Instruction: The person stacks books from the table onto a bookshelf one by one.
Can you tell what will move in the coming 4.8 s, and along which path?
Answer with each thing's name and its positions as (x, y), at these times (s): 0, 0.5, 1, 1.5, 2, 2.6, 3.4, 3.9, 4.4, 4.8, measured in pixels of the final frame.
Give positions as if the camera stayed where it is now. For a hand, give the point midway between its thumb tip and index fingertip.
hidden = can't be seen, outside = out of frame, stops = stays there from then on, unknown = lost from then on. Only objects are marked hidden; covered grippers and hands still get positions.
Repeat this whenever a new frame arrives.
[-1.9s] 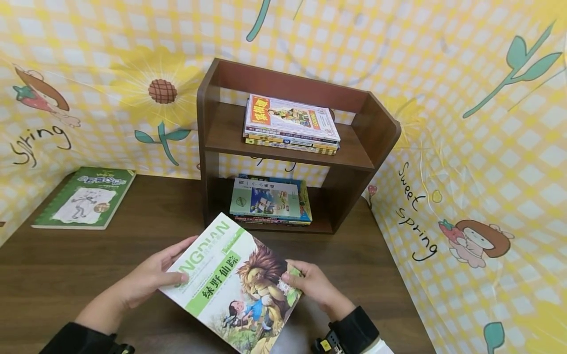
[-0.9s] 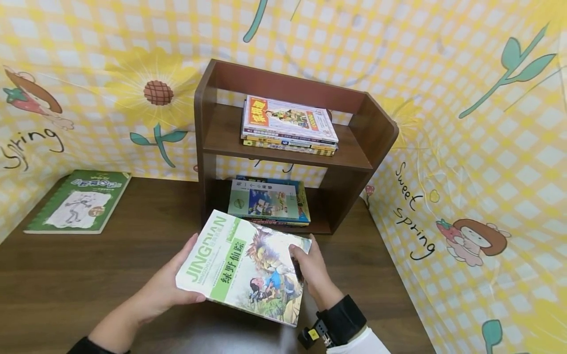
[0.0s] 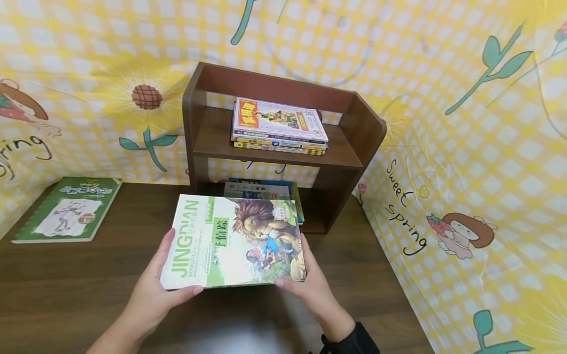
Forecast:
white and green book with lion cover: (236, 241) (248, 224) (267, 180) (269, 156) (274, 137) (277, 124) (278, 116) stops
left hand: (181, 256) (190, 237) (210, 190) (221, 159) (231, 143) (237, 128) (242, 121) (241, 120) (220, 127) (192, 178)
right hand: (280, 250) (295, 240) (309, 203) (311, 176) (314, 156) (313, 140) (312, 132) (312, 132) (318, 132) (314, 163)

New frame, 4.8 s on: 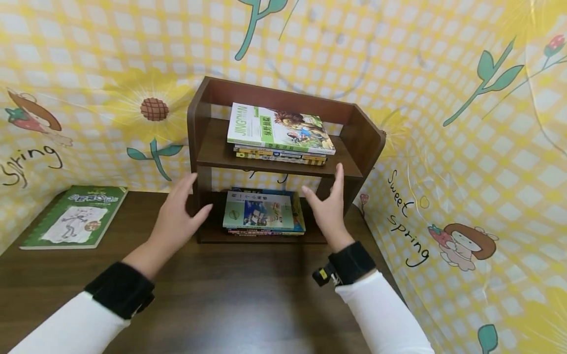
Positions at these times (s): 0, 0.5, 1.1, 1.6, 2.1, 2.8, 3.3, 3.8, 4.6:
green Diary of a Wimpy Kid book: (76, 216) (76, 216) (79, 213) (80, 213) (86, 222) (85, 240) (103, 257) (127, 281) (242, 244)
left hand: (195, 187) (96, 219) (41, 239) (49, 236) (45, 249) (38, 271) unknown
right hand: (313, 173) (281, 227) (255, 267) (259, 270) (256, 273) (261, 277) (262, 281) (251, 280) (260, 250)

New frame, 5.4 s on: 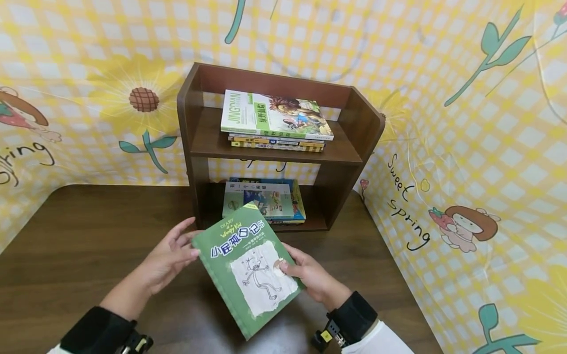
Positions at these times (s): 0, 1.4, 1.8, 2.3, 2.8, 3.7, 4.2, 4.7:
green Diary of a Wimpy Kid book: (247, 268) (248, 245) (242, 227) (239, 216) (250, 180) (260, 137) (263, 122) (268, 115)
left hand: (191, 233) (203, 237) (200, 231) (195, 226) (201, 192) (215, 139) (218, 122) (227, 115)
right hand: (269, 251) (291, 226) (284, 231) (277, 232) (292, 200) (295, 149) (294, 134) (297, 127)

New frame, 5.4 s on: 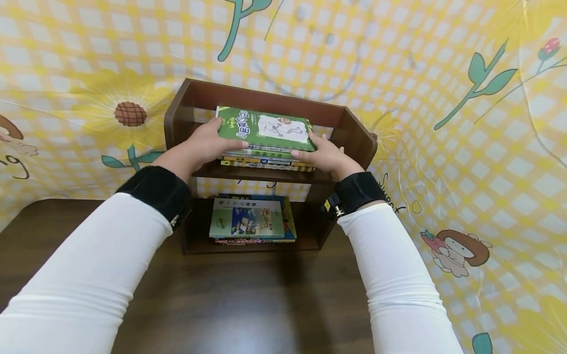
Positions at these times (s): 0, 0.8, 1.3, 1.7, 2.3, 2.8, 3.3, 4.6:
right hand: (292, 141) (293, 137) (293, 135) (293, 135) (305, 152) (292, 218) (269, 258) (253, 278)

